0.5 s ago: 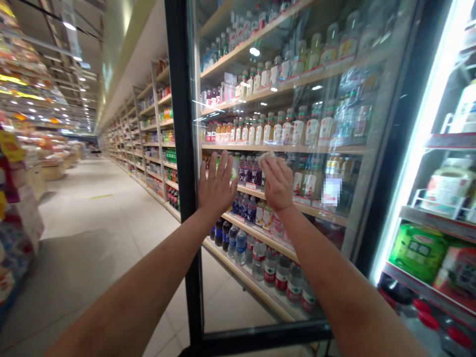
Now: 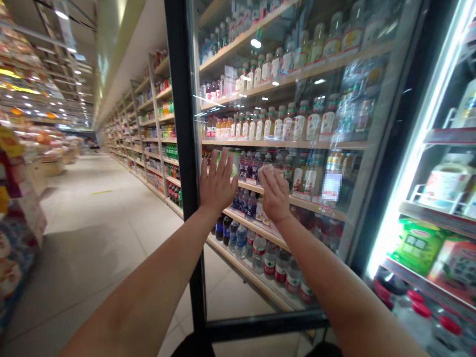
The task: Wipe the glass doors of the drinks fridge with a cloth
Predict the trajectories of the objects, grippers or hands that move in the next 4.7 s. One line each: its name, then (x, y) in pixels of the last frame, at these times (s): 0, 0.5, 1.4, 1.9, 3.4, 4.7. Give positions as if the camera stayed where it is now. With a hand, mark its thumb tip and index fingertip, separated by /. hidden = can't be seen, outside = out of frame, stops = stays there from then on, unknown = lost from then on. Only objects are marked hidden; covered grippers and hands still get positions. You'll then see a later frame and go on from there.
small white cloth: (266, 172) (283, 201) (287, 175) (266, 194) (300, 200) (299, 178)
right hand: (269, 188)/(260, 173) (287, 210)/(274, 200) (288, 191)/(280, 175) (275, 202)/(259, 193) (306, 213)/(294, 201) (299, 197)/(294, 180)

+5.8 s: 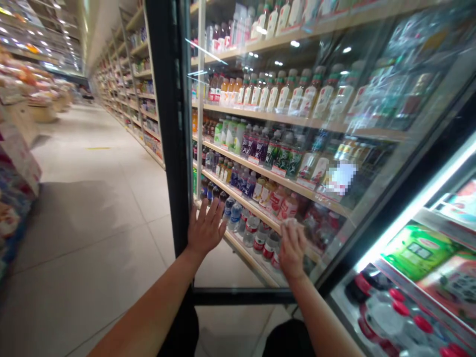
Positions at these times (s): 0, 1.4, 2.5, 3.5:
small white cloth: (289, 226) (322, 221) (281, 201) (265, 198)
left hand: (224, 219)/(222, 205) (225, 219)/(222, 204) (225, 218)/(220, 203) (227, 194)/(227, 173)
right hand: (289, 239)/(286, 224) (314, 226)/(323, 211) (276, 218)/(276, 202) (262, 215)/(256, 200)

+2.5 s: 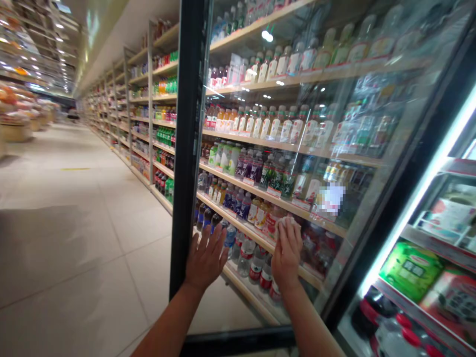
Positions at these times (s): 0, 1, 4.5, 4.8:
small white cloth: (285, 224) (270, 222) (266, 232) (254, 262)
left hand: (228, 245)/(225, 230) (232, 219)/(233, 199) (229, 307)/(244, 280) (221, 272)/(225, 258)
right hand: (281, 242)/(281, 226) (267, 240)/(262, 225) (265, 254)/(267, 240) (257, 276)/(245, 265)

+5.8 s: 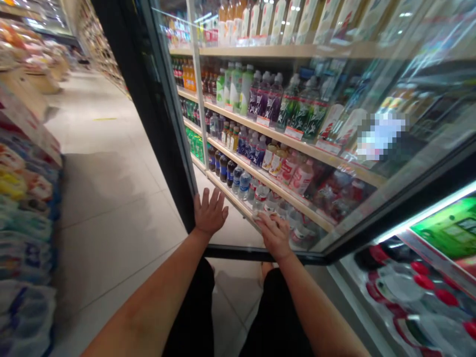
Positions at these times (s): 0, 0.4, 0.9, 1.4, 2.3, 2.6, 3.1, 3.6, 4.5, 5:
small white cloth: (264, 217) (264, 204) (277, 202) (289, 224) (334, 220) (354, 208) (377, 187) (405, 135) (258, 113) outside
left hand: (227, 205)/(222, 194) (227, 206)/(222, 194) (225, 206)/(223, 193) (224, 203)/(223, 193) (221, 202)/(223, 194) (220, 202)/(220, 193) (239, 175)/(238, 155) (241, 144)/(240, 107) (240, 146)/(238, 112) (237, 141)/(223, 98)
right hand: (262, 228)/(254, 223) (261, 218)/(253, 209) (276, 213)/(269, 204) (286, 225)/(283, 217) (325, 219)/(334, 212) (348, 208)/(358, 201) (374, 185)/(387, 176) (389, 144)/(409, 122) (262, 143)/(251, 108) (232, 43)/(205, 6)

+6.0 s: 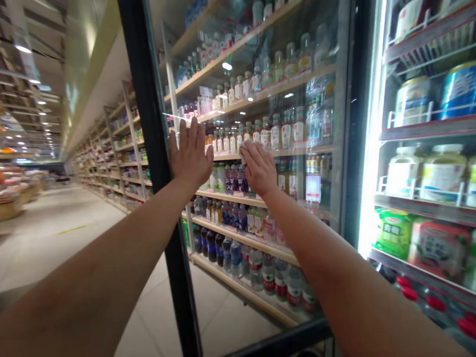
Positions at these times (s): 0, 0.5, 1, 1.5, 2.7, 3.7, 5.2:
small white cloth: (245, 149) (222, 123) (253, 88) (271, 96) (263, 97) (278, 105) (271, 85)
left hand: (213, 146)/(204, 121) (211, 149)/(203, 123) (210, 137)/(202, 121) (207, 125)/(200, 96) (208, 124)/(205, 100) (210, 125)/(205, 96) (210, 138)/(207, 95)
right hand: (249, 165)/(239, 148) (223, 138)/(212, 122) (254, 105)/(249, 86) (271, 109)/(268, 92) (261, 107)/(259, 94) (268, 110)/(266, 98) (270, 99)/(265, 84)

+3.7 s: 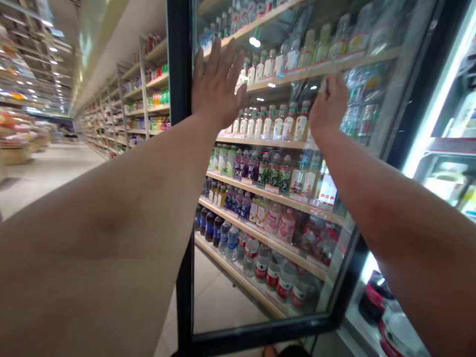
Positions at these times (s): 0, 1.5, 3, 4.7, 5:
small white cloth: (326, 85) (325, 59) (318, 82) (347, 97) (272, 88)
left hand: (252, 89)/(252, 52) (251, 104)/(255, 52) (247, 87)/(250, 52) (251, 90)/(250, 48) (247, 87)/(251, 49)
right hand: (314, 89)/(313, 75) (319, 76)/(317, 57) (312, 91)/(311, 73) (343, 105)/(335, 99) (269, 108)/(264, 82)

